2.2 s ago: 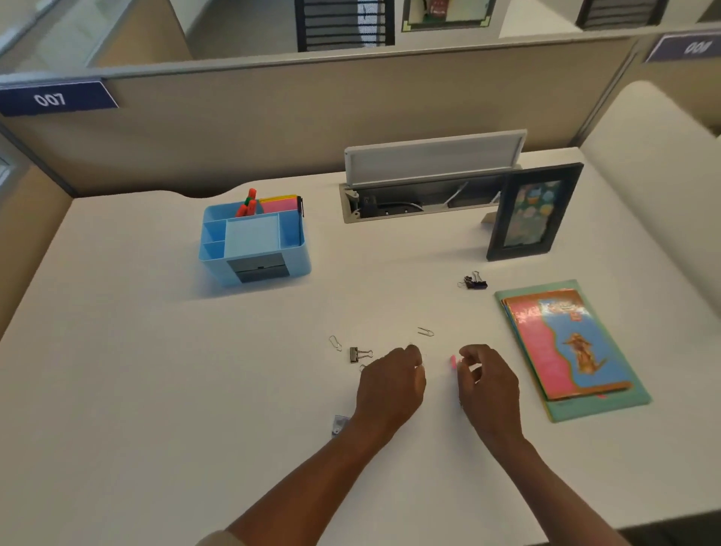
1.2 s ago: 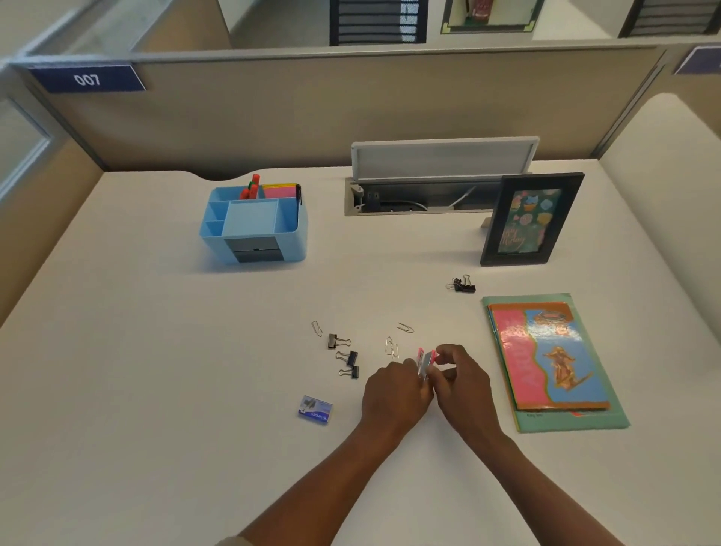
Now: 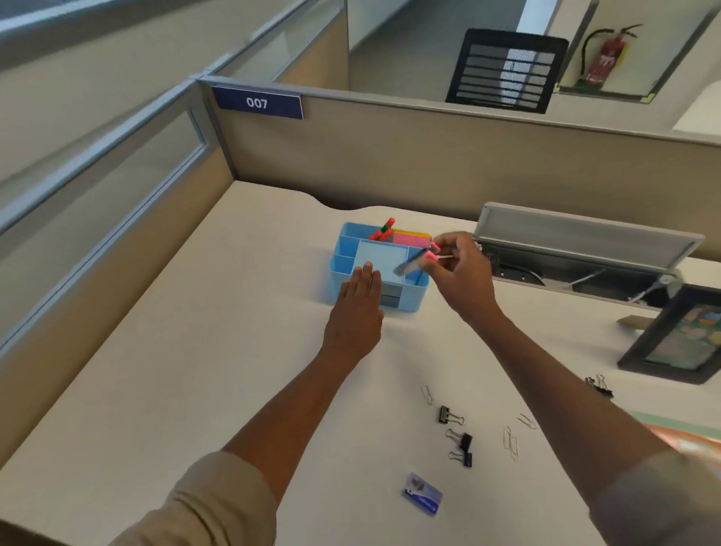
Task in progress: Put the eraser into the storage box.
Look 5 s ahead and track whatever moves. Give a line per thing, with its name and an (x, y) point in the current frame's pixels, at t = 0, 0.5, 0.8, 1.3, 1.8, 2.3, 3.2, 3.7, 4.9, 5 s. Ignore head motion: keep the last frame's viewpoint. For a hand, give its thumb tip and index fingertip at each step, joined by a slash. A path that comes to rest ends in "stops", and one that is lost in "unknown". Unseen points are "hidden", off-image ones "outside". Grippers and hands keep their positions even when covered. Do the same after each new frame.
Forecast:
small pink stapler: (417, 260) (363, 221) (353, 219) (349, 225) (351, 243) (350, 243) (352, 251) stops
blue and white eraser: (422, 493) (422, 493) (422, 493) (422, 493) (422, 493) (422, 493) (422, 493) (422, 493) (423, 456) (420, 434)
left hand: (383, 309)/(375, 268) (371, 309)/(370, 269) (373, 310)/(370, 268) (373, 314)/(371, 269) (372, 317)/(370, 270) (373, 319)/(371, 271) (390, 335)/(391, 288) (425, 410)/(416, 378) (419, 461)/(422, 446) (416, 444)/(420, 430)
right hand: (422, 258)/(435, 246) (359, 224)/(367, 213) (350, 222)/(358, 211) (346, 227)/(354, 216) (348, 250)/(353, 238) (347, 248)/(354, 236) (413, 277)/(417, 259) (455, 402)/(451, 381) (439, 475)/(442, 458) (433, 456)/(439, 441)

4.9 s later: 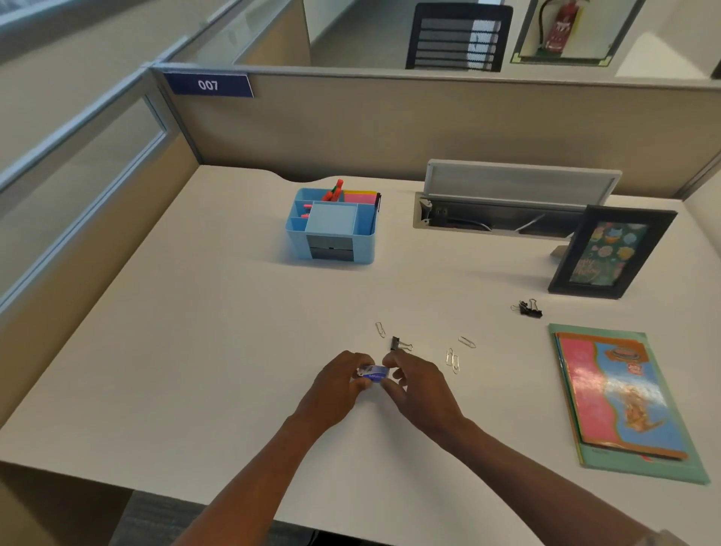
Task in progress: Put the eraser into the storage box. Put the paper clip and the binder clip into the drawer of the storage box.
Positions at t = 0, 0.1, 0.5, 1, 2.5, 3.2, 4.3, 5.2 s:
blue and white eraser: (373, 373) (369, 354) (352, 280) (320, 215) hidden hidden hidden hidden
left hand: (368, 375)/(371, 363) (364, 361)/(368, 350) (327, 289)/(321, 261) (330, 263)/(322, 231) (330, 270)/(323, 263) (349, 293)/(345, 264) (343, 282)/(332, 255) (338, 251)/(337, 254)
right hand: (380, 379)/(382, 366) (375, 364)/(378, 351) (353, 283)/(362, 273) (317, 210)/(328, 198) (295, 224)/(291, 217) (374, 256)/(372, 252) (435, 385)/(429, 366) (436, 393)/(428, 371)

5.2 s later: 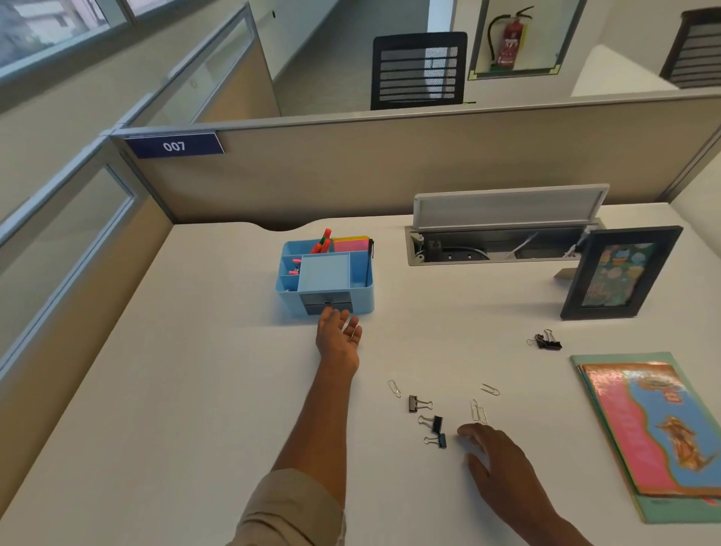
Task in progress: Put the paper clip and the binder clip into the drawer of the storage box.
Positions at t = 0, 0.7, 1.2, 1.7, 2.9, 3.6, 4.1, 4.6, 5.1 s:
clear plastic drawer: (326, 299) (325, 313) (321, 317) stops
black binder clip: (436, 424) (436, 424) (436, 424) (436, 424) (436, 422) (413, 366) (331, 302) (332, 320) (332, 320)
left hand: (337, 310)/(336, 311) (317, 316)/(334, 316) (313, 333)/(331, 333) (435, 442)/(442, 415) (414, 419)/(420, 418) (373, 374)/(368, 350) (335, 362)/(322, 326) (334, 360)/(322, 324) (381, 397)/(386, 370)
right hand: (470, 461)/(457, 436) (469, 465)/(456, 436) (468, 464)/(457, 435) (467, 458)/(461, 433) (461, 448)/(458, 423) (408, 367)/(407, 359) (328, 304)/(329, 296) (336, 310)/(337, 299) (415, 349)/(407, 347)

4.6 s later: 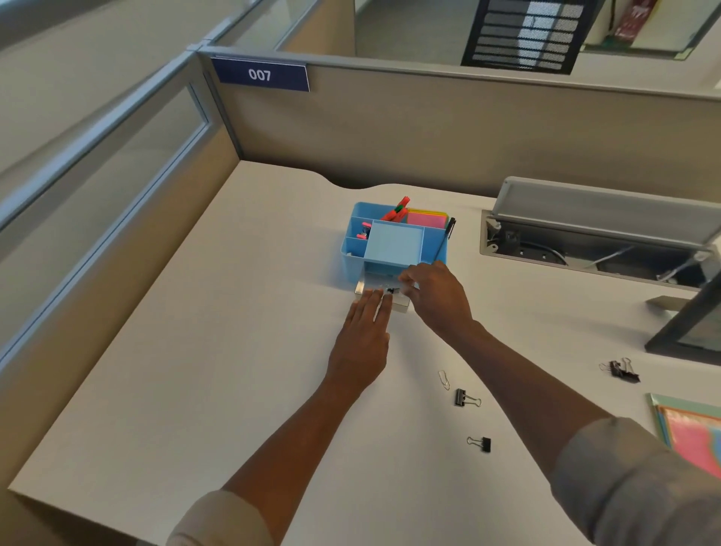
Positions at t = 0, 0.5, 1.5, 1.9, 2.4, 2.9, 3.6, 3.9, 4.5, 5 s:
black binder clip: (461, 397) (461, 397) (472, 397) (437, 337) (391, 280) (377, 281) (381, 287) stops
black binder clip: (486, 445) (486, 445) (486, 445) (486, 445) (486, 445) (486, 445) (486, 445) (486, 445) (482, 441) (480, 429)
left hand: (390, 337)/(385, 298) (435, 387)/(446, 362) (473, 410)/(476, 394) (419, 351)/(414, 317) (392, 327)/(382, 289) (389, 331)/(379, 294) (458, 420)/(459, 390) (489, 460)/(487, 430) (480, 449)/(478, 441) (475, 437)/(473, 425)
right hand: (404, 287)/(406, 276) (483, 348)/(473, 344) (493, 413)/(485, 403) (455, 343)/(452, 338) (398, 276)/(403, 271) (382, 287)/(384, 273) (484, 366)/(476, 360) (503, 422)/(495, 410) (506, 461)/(496, 436) (489, 445)/(486, 431)

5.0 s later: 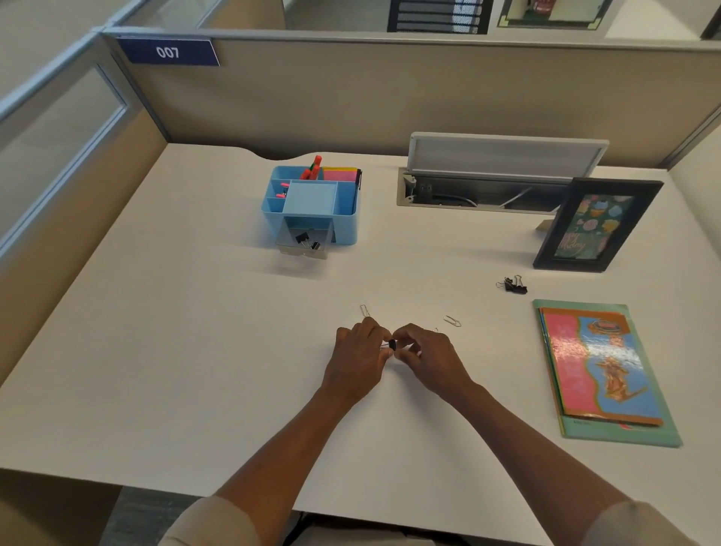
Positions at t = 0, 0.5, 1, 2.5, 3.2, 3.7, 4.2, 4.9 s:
black binder clip: (392, 344) (375, 321) (352, 282) (299, 243) stops
black binder clip: (509, 285) (509, 285) (509, 285) (509, 285) (509, 285) (507, 286) (494, 285) (437, 281)
left hand: (386, 350)/(384, 341) (371, 326)/(370, 317) (333, 290)/(333, 267) (326, 261)/(324, 242) (482, 293)/(493, 271) (499, 278)/(505, 281) (489, 274)/(490, 281) (432, 267)/(437, 269)
right hand: (397, 353)/(393, 343) (380, 329)/(377, 319) (355, 280)/(354, 275) (372, 237)/(373, 234) (521, 295)/(517, 291) (529, 295)/(528, 291) (512, 300)/(511, 294) (449, 283)/(447, 278)

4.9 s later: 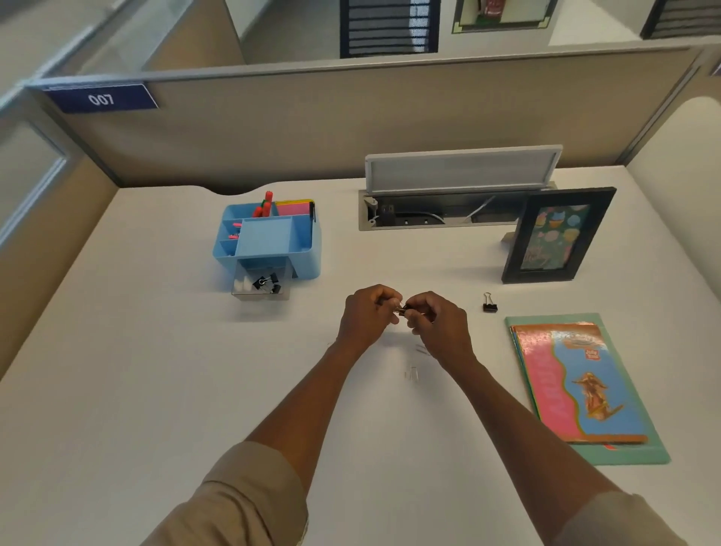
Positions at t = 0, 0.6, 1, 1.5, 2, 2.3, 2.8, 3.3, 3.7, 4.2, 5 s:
black binder clip: (402, 311) (299, 267) (264, 280) (272, 279) (272, 279) (272, 279) (272, 279) (272, 279) (272, 279) (272, 279) hidden
black binder clip: (490, 307) (490, 307) (490, 307) (490, 307) (490, 307) (490, 307) (490, 306) (463, 315) (438, 322) (337, 308) (266, 278)
left hand: (393, 299)/(399, 300) (262, 301)/(251, 281) (251, 300)/(237, 282) (241, 300)/(231, 284) (324, 294)/(326, 289) (400, 305)/(405, 301) (478, 312)/(496, 299) (457, 320)/(463, 311) (425, 326)/(439, 325) (323, 309)/(336, 309) (253, 305)/(245, 286)
right hand: (412, 314)/(409, 310) (293, 266)/(296, 264) (254, 274)/(257, 272) (258, 281)/(259, 273) (374, 298)/(368, 297) (450, 316)/(450, 304) (501, 338)/(495, 331) (492, 339)/(486, 332) (449, 325)/(441, 320) (350, 311)/(346, 309) (264, 271)/(271, 271)

